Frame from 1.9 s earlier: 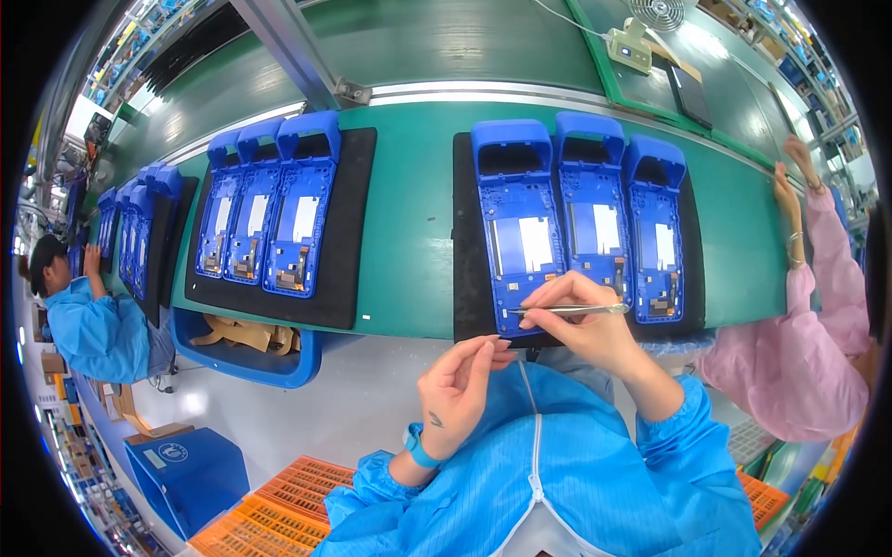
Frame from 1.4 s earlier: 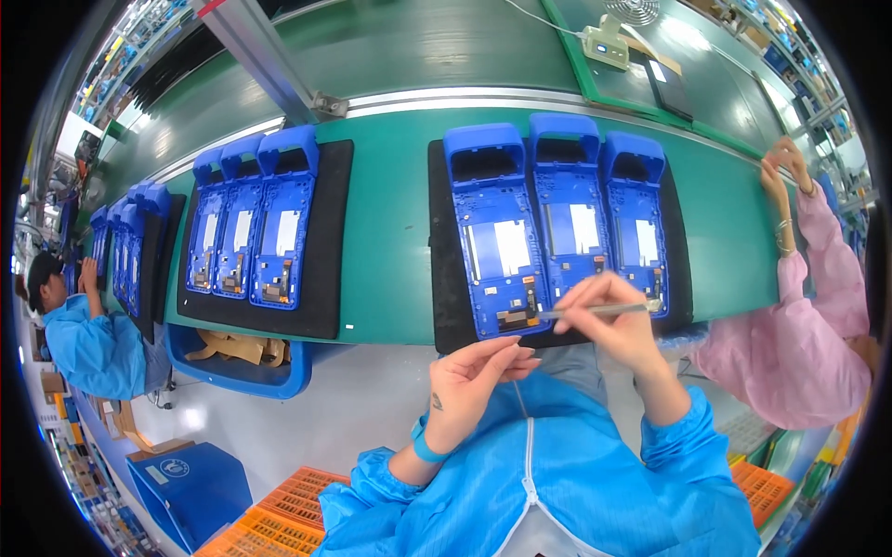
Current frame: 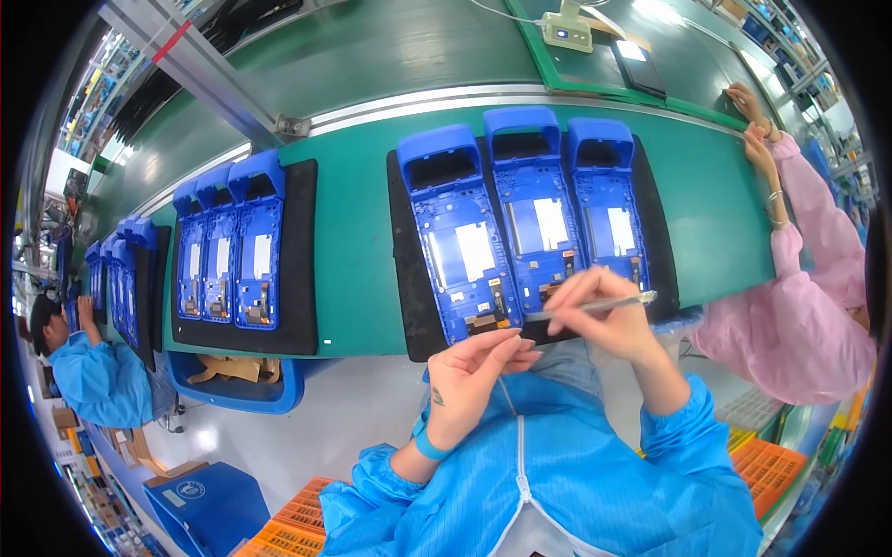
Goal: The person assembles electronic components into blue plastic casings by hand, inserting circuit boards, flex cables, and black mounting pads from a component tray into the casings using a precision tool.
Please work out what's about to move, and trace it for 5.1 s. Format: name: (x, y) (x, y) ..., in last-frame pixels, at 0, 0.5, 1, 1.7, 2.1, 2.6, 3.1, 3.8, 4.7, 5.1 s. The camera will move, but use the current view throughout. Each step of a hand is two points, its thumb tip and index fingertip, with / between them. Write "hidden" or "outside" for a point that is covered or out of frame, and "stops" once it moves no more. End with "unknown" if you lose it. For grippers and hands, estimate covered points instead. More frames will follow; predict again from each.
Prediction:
metal tweezers: (592, 306) (588, 290) (591, 289) (635, 287) (632, 287) (631, 285) (633, 289) (645, 294) (664, 310) (680, 293)
left hand: (511, 346)/(519, 331) (520, 343)/(526, 328) (517, 343)/(524, 328) (556, 330)/(561, 311) (560, 328)/(558, 297) (559, 328)/(555, 296) (561, 325)/(557, 293) (572, 325)/(577, 313) (597, 326)/(602, 313) (608, 328)/(601, 294)
right hand: (555, 320)/(565, 313) (557, 293)/(566, 287) (557, 295)/(563, 289) (606, 284)/(614, 281) (599, 285)/(607, 282) (600, 284)/(607, 279) (604, 296)/(611, 291) (615, 294)/(624, 292) (643, 312)/(654, 307) (655, 288)/(662, 289)

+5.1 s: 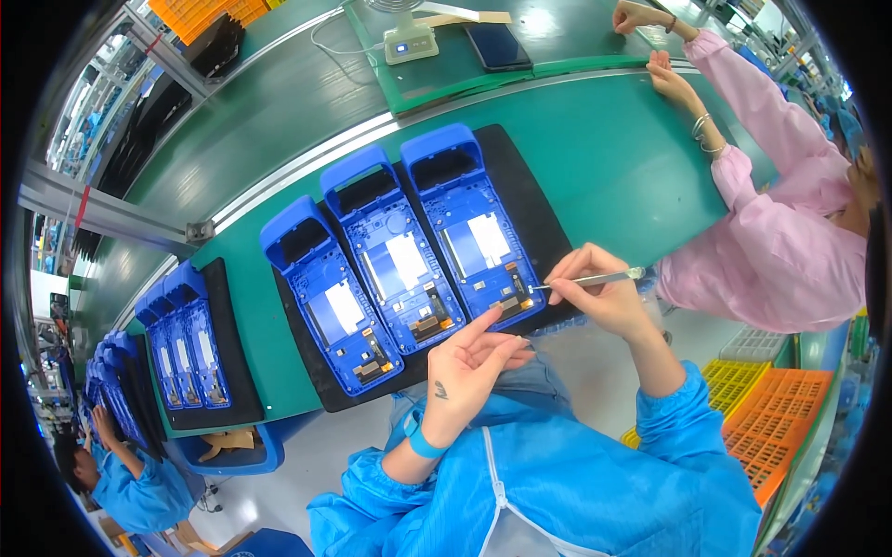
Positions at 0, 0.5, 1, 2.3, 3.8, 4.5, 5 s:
metal tweezers: (591, 280) (588, 281) (590, 281) (332, 334) (354, 249) (326, 273) (242, 359)
black tray with three blue casings: (408, 266) (408, 266) (408, 266) (392, 266) (259, 291) stops
black tray with three blue casings: (197, 345) (197, 345) (197, 345) (197, 345) (281, 297) (257, 324) (237, 327)
right hand: (559, 285)/(567, 282) (557, 284)/(568, 282) (559, 285)/(570, 281) (344, 318)/(332, 316) (344, 259)/(355, 260) (325, 279)/(336, 275) (237, 365)/(235, 360)

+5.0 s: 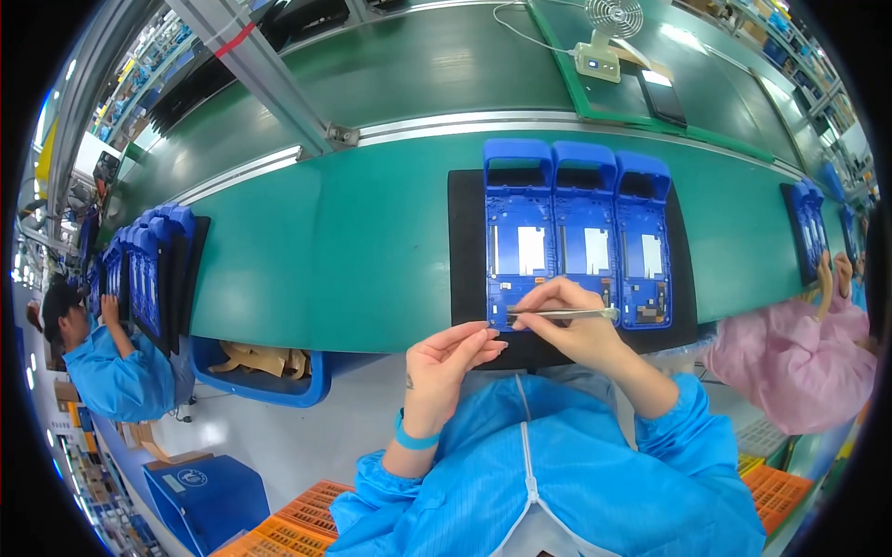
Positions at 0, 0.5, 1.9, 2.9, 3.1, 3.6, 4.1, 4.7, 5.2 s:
metal tweezers: (563, 313) (553, 308) (558, 327) (600, 308) (600, 308) (621, 307) (614, 305) (629, 322) (613, 308)
right hand: (530, 321)/(533, 311) (518, 314)/(520, 307) (527, 337)/(530, 329) (568, 312)/(578, 304) (569, 313)/(576, 306) (590, 314)/(599, 309) (583, 309)/(588, 303) (600, 328)/(610, 320) (580, 313)/(584, 303)

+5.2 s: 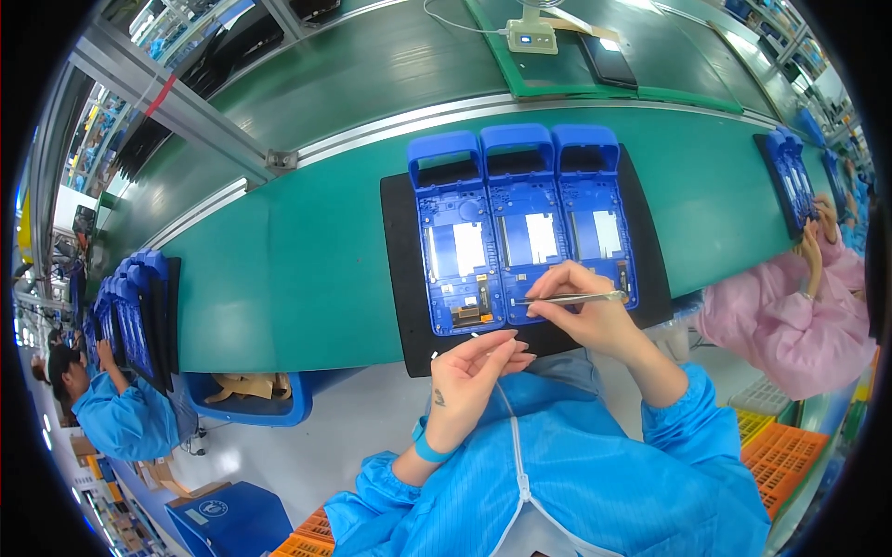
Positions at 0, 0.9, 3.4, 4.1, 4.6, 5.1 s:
metal tweezers: (573, 298) (620, 295) (633, 290) (670, 287) stops
right hand: (537, 308)/(540, 297) (587, 299)/(597, 293) (601, 295)/(612, 290) (645, 286)/(656, 284) stops

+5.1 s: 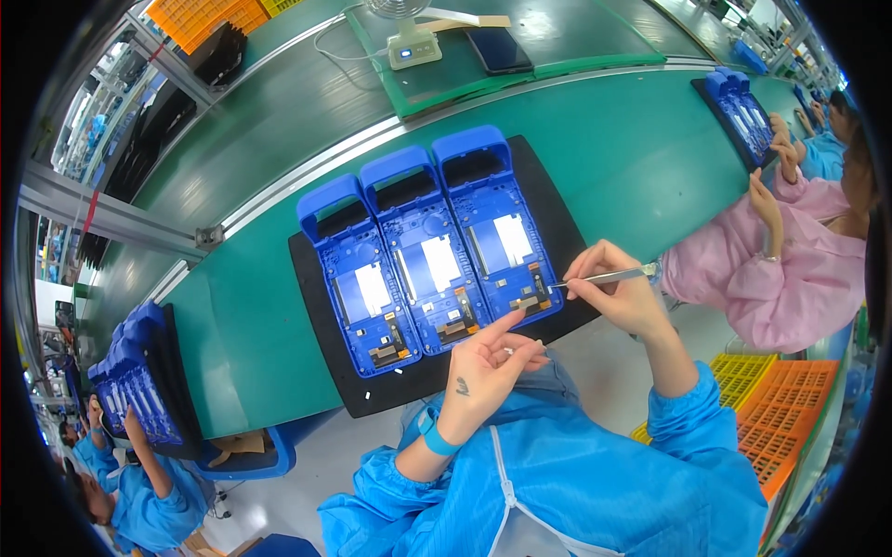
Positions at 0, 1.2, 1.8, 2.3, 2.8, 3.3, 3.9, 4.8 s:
metal tweezers: (605, 277) (320, 369) (599, 172) (236, 342) (231, 350) (228, 353) (230, 361) (197, 348)
black tray with three blue casings: (435, 267) (408, 298) (651, 149) (293, 143) stops
black tray with three blue casings: (139, 393) (139, 393) (139, 393) (139, 393) (164, 406) (166, 396) (166, 402) (138, 421)
right hand: (574, 283)/(586, 277) (341, 355)/(324, 345) (601, 169)/(604, 163) (211, 341)/(231, 348) (206, 355)/(222, 354) (214, 373)/(227, 362) (211, 380)/(222, 376) (196, 376)/(191, 350)

